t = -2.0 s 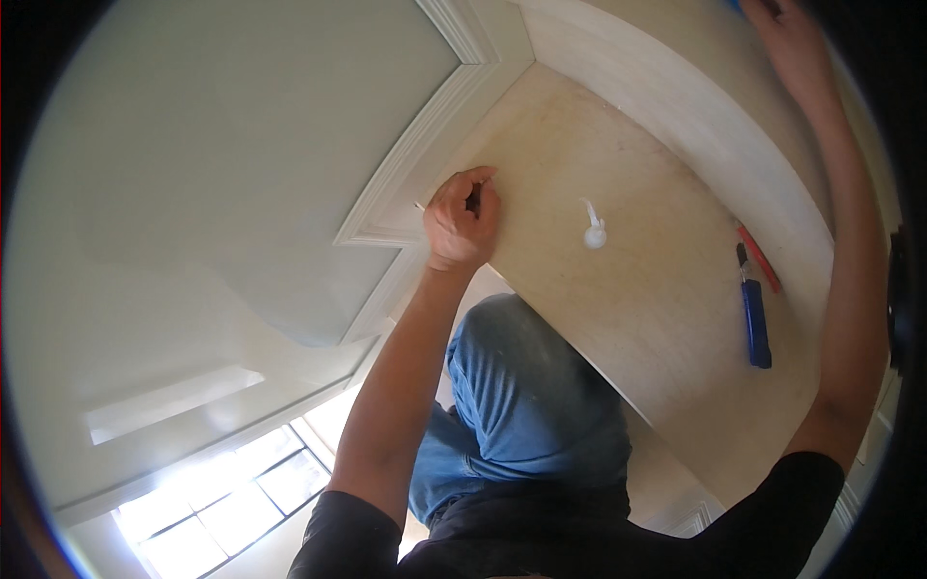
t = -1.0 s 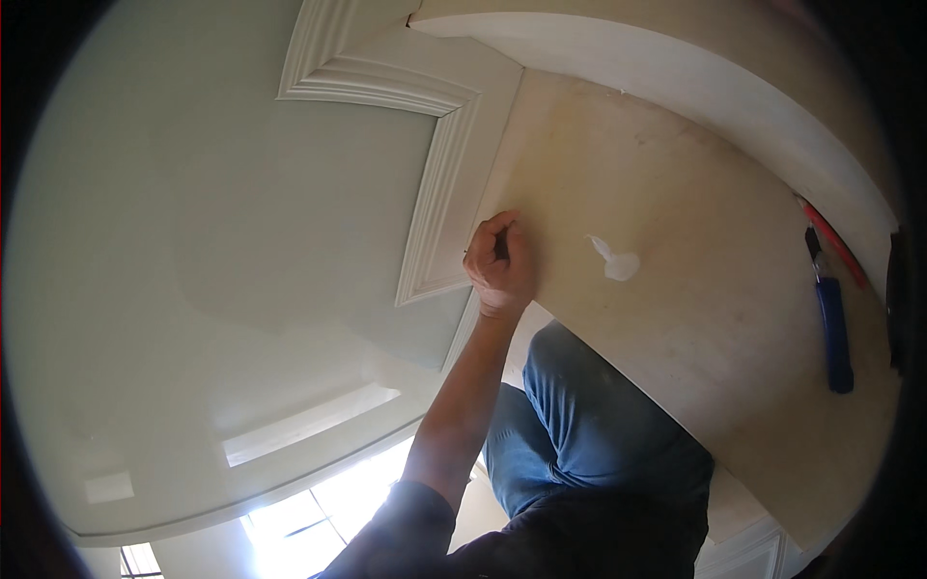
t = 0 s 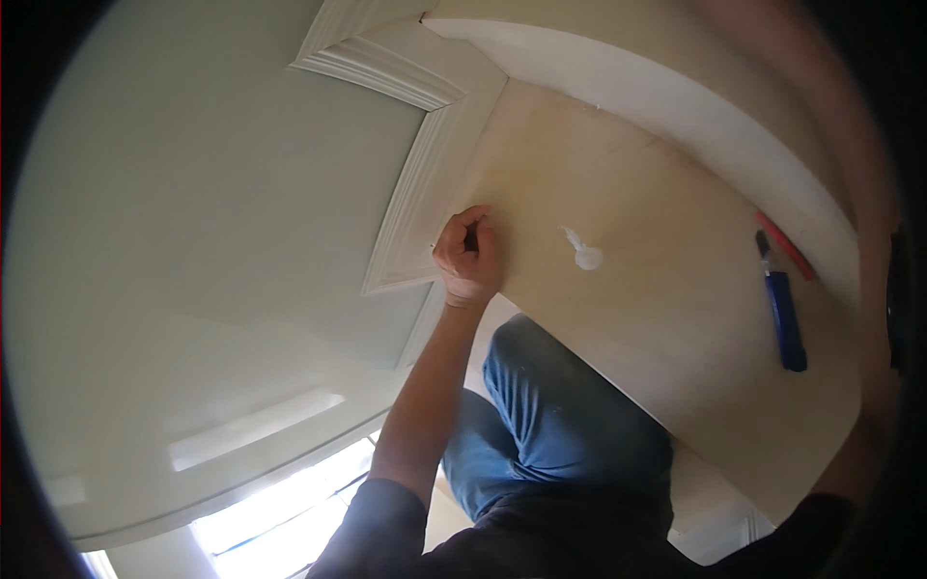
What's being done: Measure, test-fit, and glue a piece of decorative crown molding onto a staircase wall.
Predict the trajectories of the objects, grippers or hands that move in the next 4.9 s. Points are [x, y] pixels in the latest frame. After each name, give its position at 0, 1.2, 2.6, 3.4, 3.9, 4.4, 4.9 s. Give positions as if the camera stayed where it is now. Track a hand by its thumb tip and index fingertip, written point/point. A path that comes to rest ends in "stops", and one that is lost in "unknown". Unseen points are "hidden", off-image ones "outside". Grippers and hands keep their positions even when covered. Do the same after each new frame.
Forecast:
left hand: [481, 219]/[482, 210] [500, 212]/[501, 200] [496, 216]/[496, 202] [496, 215]/[498, 203] [460, 185]/[453, 162] [366, 113]/[309, 80] [359, 103]/[319, 82]
right hand: outside outside outside outside [410, 5]/outside outside [375, 2]/outside

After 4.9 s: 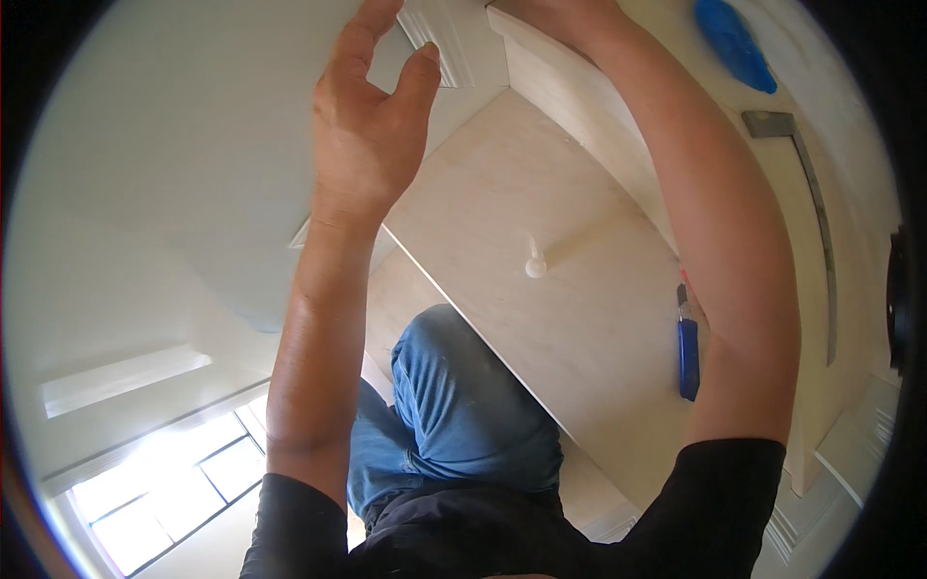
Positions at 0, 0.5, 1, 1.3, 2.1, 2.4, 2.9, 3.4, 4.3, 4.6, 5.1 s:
left hand: [417, 49]/[380, 10] [421, 50]/[395, 5] [407, 42]/[384, 3] [406, 33]/outside [458, 207]/[466, 194] stops

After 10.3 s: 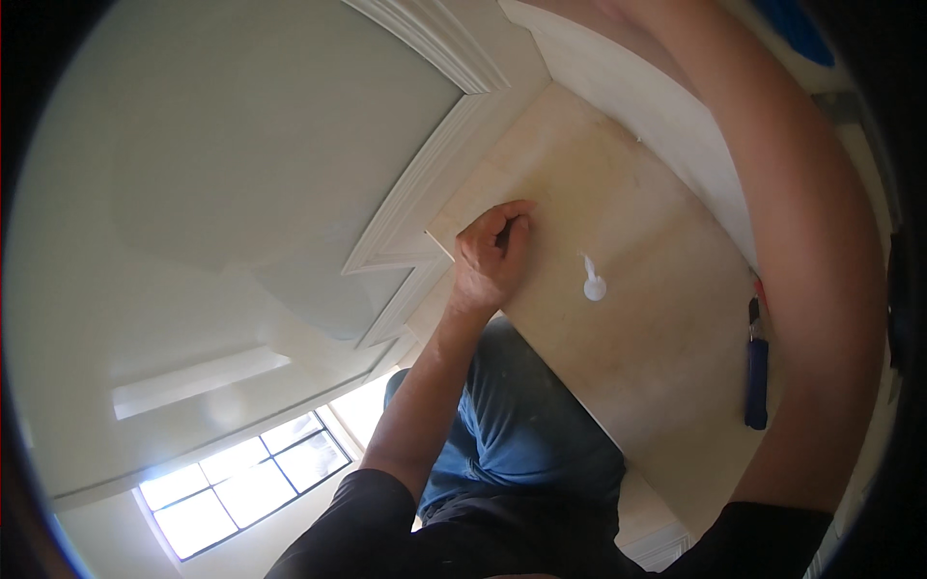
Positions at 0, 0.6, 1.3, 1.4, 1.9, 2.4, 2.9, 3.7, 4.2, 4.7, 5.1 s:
left hand: [517, 219]/[524, 209] [527, 221]/[531, 208] [526, 219]/[530, 206] [525, 219]/[530, 206] [524, 220]/[529, 205] [521, 218]/[526, 205] [518, 217]/[525, 202] [509, 207]/[515, 194] [447, 80]/[385, 31] [446, 96]/[374, 26] [442, 96]/[371, 26]

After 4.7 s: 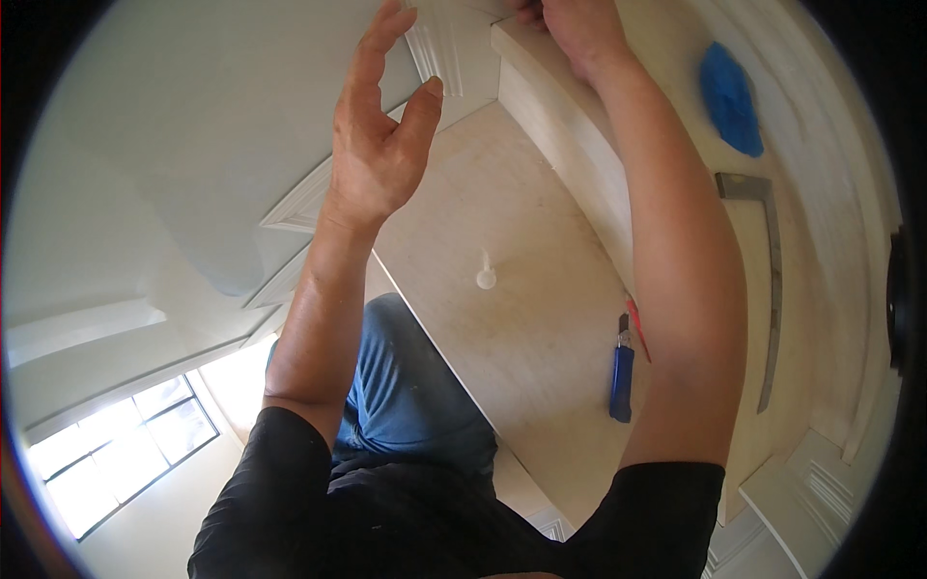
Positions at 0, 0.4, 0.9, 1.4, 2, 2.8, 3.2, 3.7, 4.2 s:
left hand: [419, 91]/[395, 12] [417, 90]/[392, 11] [412, 71]/outside [405, 65]/outside [423, 79]/outside [426, 103]/[399, 24] [435, 248]/[444, 236] [441, 263]/[451, 253] [434, 238]/[441, 229]
right hand: outside outside [481, 1]/outside outside outside outside outside/[548, 6] [536, 15]/[551, 25] [472, 19]/[510, 17]

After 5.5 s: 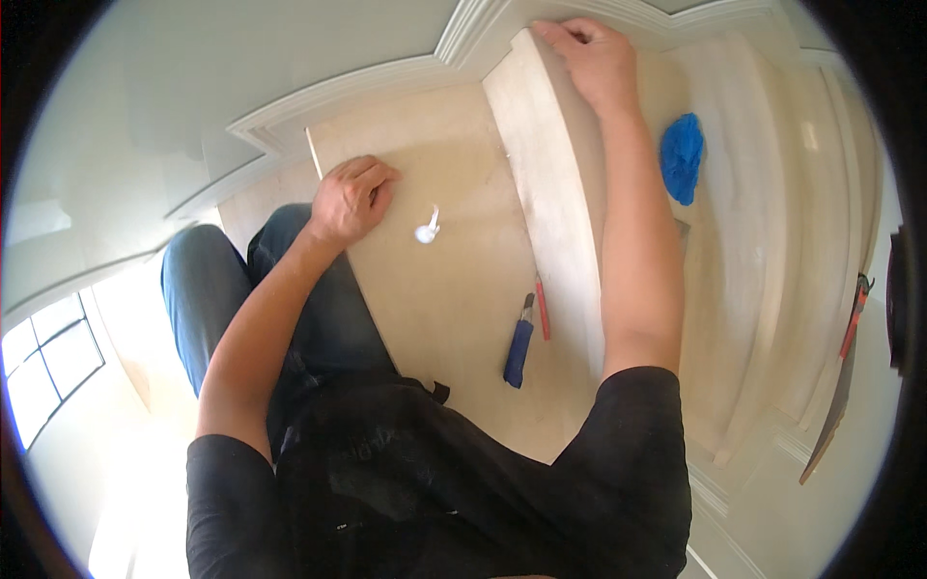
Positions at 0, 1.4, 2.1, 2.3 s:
right hand: [541, 26]/[557, 37] [550, 10]/[558, 44] [543, 10]/[548, 38] [588, 2]/[582, 27]

